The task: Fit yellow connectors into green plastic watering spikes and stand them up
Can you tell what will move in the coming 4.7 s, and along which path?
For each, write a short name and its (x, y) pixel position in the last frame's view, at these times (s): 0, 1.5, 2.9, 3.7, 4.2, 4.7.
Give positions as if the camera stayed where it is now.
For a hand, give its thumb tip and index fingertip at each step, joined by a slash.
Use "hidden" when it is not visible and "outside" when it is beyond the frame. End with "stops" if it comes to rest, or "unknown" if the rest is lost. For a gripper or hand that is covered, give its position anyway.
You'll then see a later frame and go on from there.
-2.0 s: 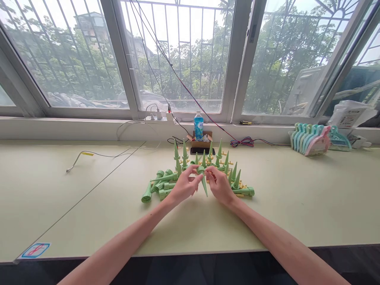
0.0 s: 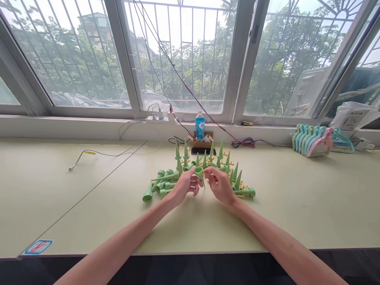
left hand: (198, 166)/(199, 177) (204, 175)/(201, 166) (203, 171)/(201, 173) (204, 173)/(201, 166) (197, 165)/(196, 185) (198, 167)/(202, 186)

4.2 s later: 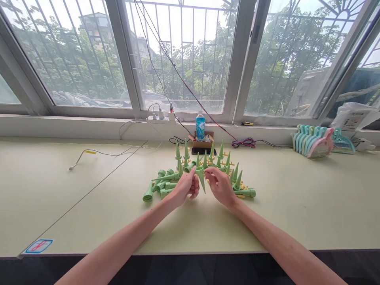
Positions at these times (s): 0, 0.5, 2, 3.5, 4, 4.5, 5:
green plastic watering spike: (201, 177) (201, 173) (204, 170) (202, 173) (204, 178) (204, 177) (206, 171)
left hand: (197, 164)/(196, 185) (198, 167)/(202, 186) (200, 175)/(199, 173) (202, 170)/(199, 177) (206, 175)/(201, 172) (206, 177)/(203, 170) (199, 167)/(200, 169)

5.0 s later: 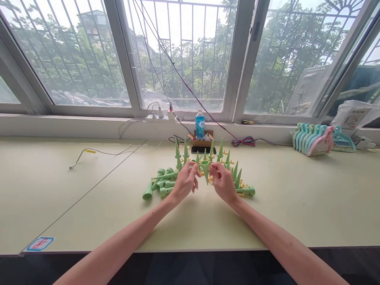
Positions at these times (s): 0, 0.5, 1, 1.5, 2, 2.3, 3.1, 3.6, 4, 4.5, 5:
left hand: (199, 165)/(199, 168) (199, 165)/(204, 181) (201, 165)/(202, 177) (202, 166)/(203, 173) (203, 169)/(202, 168) (203, 171)/(201, 166) (207, 177)/(202, 169) (213, 185)/(215, 183) (198, 163)/(199, 173) (207, 175)/(202, 183) (208, 180)/(202, 181)

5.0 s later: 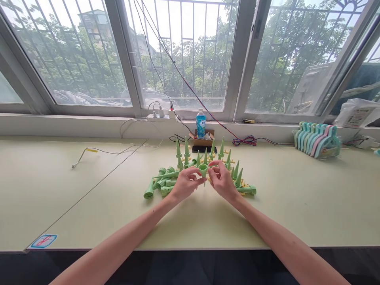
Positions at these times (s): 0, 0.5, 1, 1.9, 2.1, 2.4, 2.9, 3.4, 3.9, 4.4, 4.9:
left hand: (209, 179)/(203, 180) (207, 176)/(202, 180) (200, 164)/(198, 172) (206, 171)/(202, 166) (207, 173)/(204, 166) (208, 175)/(204, 166) (205, 167)/(204, 173) (208, 172)/(203, 167) (211, 178)/(205, 167) (210, 182)/(205, 167) (210, 177)/(205, 163)

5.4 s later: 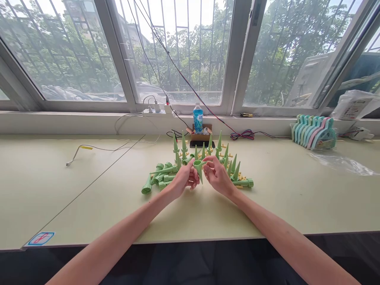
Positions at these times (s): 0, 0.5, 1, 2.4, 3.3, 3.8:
left hand: (196, 158)/(196, 178) (200, 161)/(203, 176) (205, 167)/(205, 169) (201, 162)/(198, 170) (205, 172)/(200, 163) (203, 171)/(202, 162)

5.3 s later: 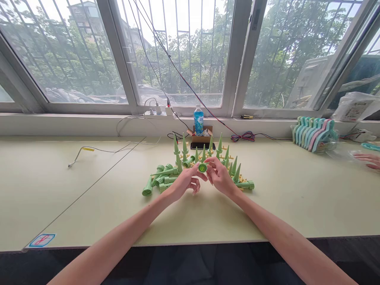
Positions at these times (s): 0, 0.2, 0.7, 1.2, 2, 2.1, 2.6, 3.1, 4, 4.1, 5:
left hand: (201, 163)/(206, 180) (203, 165)/(204, 178) (207, 172)/(207, 176) (207, 180)/(206, 164) (206, 174)/(207, 168) (205, 173)/(207, 170) (200, 162)/(198, 174) (202, 166)/(203, 182) (207, 174)/(203, 170) (207, 174)/(204, 170) (200, 163)/(204, 182)

